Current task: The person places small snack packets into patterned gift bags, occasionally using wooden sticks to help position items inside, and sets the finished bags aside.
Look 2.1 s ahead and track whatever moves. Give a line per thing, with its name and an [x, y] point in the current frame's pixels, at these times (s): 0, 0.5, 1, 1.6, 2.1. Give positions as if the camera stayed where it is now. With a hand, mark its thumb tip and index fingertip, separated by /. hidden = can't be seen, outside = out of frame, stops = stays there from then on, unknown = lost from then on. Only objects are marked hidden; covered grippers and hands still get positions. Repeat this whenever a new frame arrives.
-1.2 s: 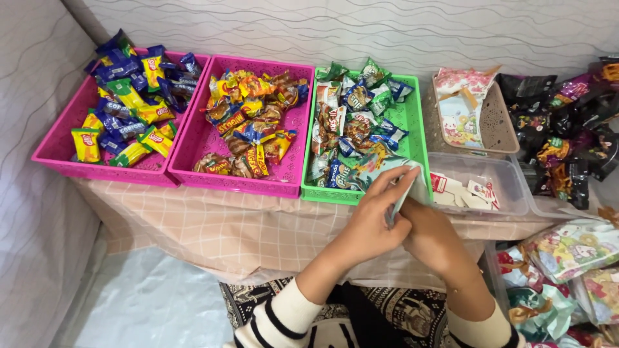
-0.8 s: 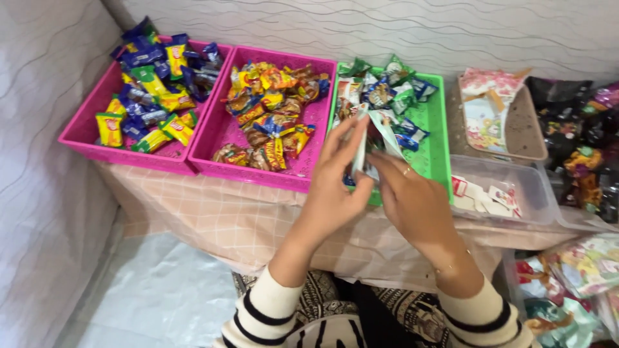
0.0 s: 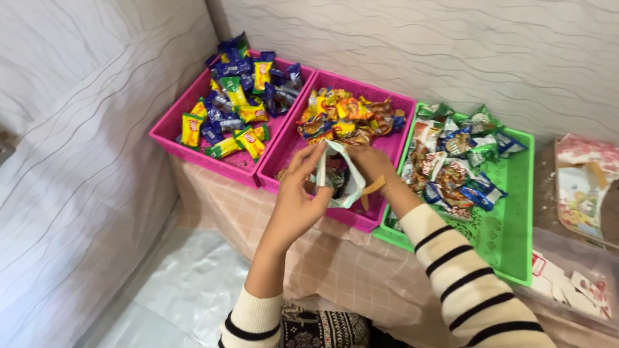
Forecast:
mint green giraffe-print gift bag: [339, 174] [336, 182] [340, 182] [308, 188] [304, 179]
blue and yellow snack packet: hidden [368, 159] [354, 190] hidden hidden
left hand: [324, 190]/[326, 142] [331, 189]/[330, 141] [340, 209]/[345, 155] [359, 233]/[368, 181] [332, 233]/[342, 175]
right hand: [350, 161]/[339, 155] [376, 184]/[384, 153] [353, 198]/[349, 185] [355, 213]/[356, 203] [333, 232]/[336, 227]

